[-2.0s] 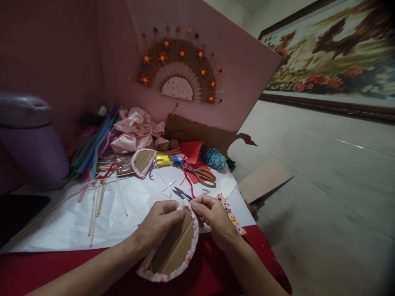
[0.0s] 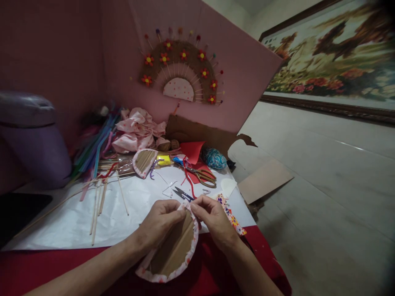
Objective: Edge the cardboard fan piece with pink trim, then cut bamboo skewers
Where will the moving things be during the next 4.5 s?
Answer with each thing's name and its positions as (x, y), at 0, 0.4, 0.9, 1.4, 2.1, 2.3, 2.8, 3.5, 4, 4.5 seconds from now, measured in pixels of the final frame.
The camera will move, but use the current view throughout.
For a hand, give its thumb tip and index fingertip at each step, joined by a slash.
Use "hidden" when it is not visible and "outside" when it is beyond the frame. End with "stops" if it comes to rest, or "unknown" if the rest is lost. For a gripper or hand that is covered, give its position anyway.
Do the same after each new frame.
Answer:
right hand: (191, 203)/(193, 212) (190, 204)/(191, 213) (187, 205)/(193, 213) (190, 202)/(194, 212) (187, 210)/(194, 215) (189, 208)/(194, 214) (189, 209)/(192, 215) (190, 209)/(189, 214) (189, 211)/(189, 214) (202, 210)/(198, 206)

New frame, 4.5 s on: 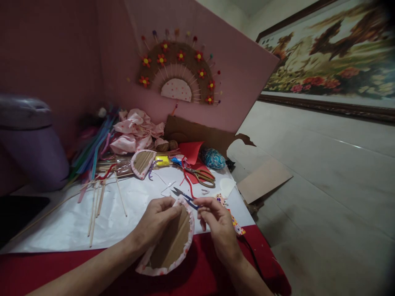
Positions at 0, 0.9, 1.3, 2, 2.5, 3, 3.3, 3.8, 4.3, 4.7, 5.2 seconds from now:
large cardboard semicircle with pink trim: (170, 239) (197, 230) (196, 229) (197, 207) (199, 199) (203, 197) (201, 197) (202, 199) (197, 202) (198, 201) (201, 205)
left hand: (183, 206)/(181, 215) (179, 196)/(183, 202) (180, 196)/(183, 199) (175, 191)/(178, 189) (175, 190)/(179, 193) (179, 196)/(181, 194) (178, 196)/(179, 194) (179, 196)/(180, 202) (179, 195)/(178, 204) (176, 193)/(177, 204) (180, 198)/(180, 201)
right hand: (200, 210)/(196, 206) (194, 216)/(191, 211) (192, 212)/(190, 207) (219, 208)/(200, 200) (192, 202)/(191, 203) (194, 200)/(193, 201) (194, 200)/(193, 204) (195, 203)/(194, 213) (190, 206)/(191, 219) (191, 207)/(190, 218) (188, 209)/(188, 224)

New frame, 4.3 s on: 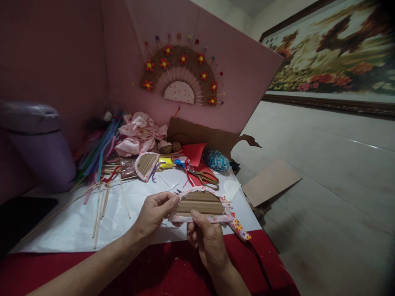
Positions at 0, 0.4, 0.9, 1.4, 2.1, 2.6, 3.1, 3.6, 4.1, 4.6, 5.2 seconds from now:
large cardboard semicircle with pink trim: (200, 205) (201, 204) (204, 208) (204, 211) (202, 206) (203, 208) (203, 209) (202, 207) (202, 207) (204, 207) (212, 206)
left hand: (181, 197)/(181, 207) (179, 196)/(180, 207) (182, 200)/(182, 203) (181, 202)/(184, 203) (181, 199)/(183, 204) (181, 199)/(182, 206) (182, 200)/(184, 203) (179, 199)/(183, 203) (180, 196)/(181, 205) (182, 201)/(177, 206) (173, 192)/(168, 197)
right hand: (193, 209)/(194, 222) (194, 210)/(193, 221) (191, 212)/(191, 227) (191, 213)/(189, 230) (194, 211)/(191, 228) (192, 212)/(191, 231) (191, 212)/(191, 232) (193, 212)/(192, 229) (194, 212)/(192, 229) (194, 211)/(192, 228) (204, 207)/(202, 219)

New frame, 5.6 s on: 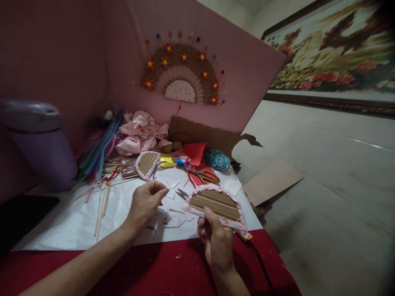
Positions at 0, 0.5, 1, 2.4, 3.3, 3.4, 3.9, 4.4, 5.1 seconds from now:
large cardboard semicircle with pink trim: (215, 206) (209, 205) (210, 204) (196, 209) (191, 233) (202, 239) (221, 223) (224, 223) (194, 239)
floral patterned hot glue gun: (245, 235) (245, 235) (245, 235) (245, 235) (230, 212) (232, 212) (237, 208) (286, 202) (223, 232)
left hand: (169, 188)/(166, 192) (176, 189)/(178, 194) (166, 189)/(166, 180) (177, 201)/(179, 195) (185, 206)/(187, 206) (195, 209)/(197, 210) (213, 201)/(214, 206) (216, 199)/(211, 205) (191, 210)/(187, 199)

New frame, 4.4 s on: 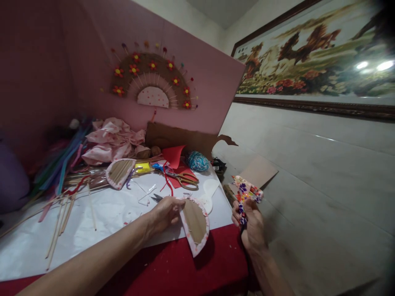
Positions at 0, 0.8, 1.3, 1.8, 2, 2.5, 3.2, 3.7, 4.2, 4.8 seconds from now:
large cardboard semicircle with pink trim: (195, 224) (162, 244) (162, 249) (163, 247) (163, 245) (162, 246) (157, 258) (154, 255) (154, 256) (160, 246)
floral patterned hot glue gun: (246, 195) (182, 232) (181, 213) (181, 211) (183, 209) (183, 212) (182, 216) (182, 215) (184, 216) (188, 211)
left hand: (187, 201)/(183, 207) (159, 215)/(159, 204) (159, 221)/(161, 209) (158, 221)/(159, 204) (142, 202)/(148, 203) (150, 213)/(158, 211) (152, 217)/(152, 224) (149, 215)/(155, 217) (149, 218)/(154, 224) (131, 208)/(135, 210)
right hand: (246, 198)/(242, 205) (189, 243)/(184, 228) (174, 218)/(175, 205) (169, 220)/(170, 207) (172, 218)/(174, 208) unknown

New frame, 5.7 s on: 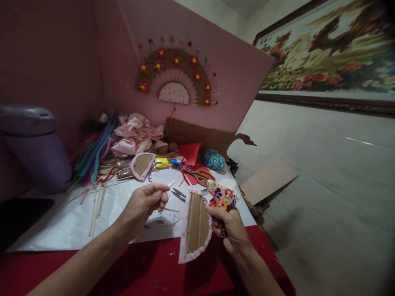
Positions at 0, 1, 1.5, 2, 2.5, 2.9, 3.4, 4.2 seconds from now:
large cardboard semicircle with pink trim: (196, 224) (186, 242) (183, 247) (182, 246) (183, 248) (182, 250) (182, 251) (193, 242)
floral patterned hot glue gun: (222, 197) (208, 203) (206, 201) (213, 201) (214, 202) (217, 202) (216, 203) (205, 224)
left hand: (168, 191)/(168, 189) (174, 199)/(175, 195) (178, 207)/(178, 205) (177, 210)/(181, 208) (178, 212)/(181, 211) (178, 214)/(180, 213) (178, 213)/(180, 213) (183, 214)/(182, 208)
right hand: (208, 205)/(213, 209) (195, 214)/(197, 215) (194, 209)/(197, 215) (200, 206)/(201, 200) (202, 209)/(201, 202) (202, 210)/(201, 203) (199, 211)/(199, 207) (199, 235)/(193, 221)

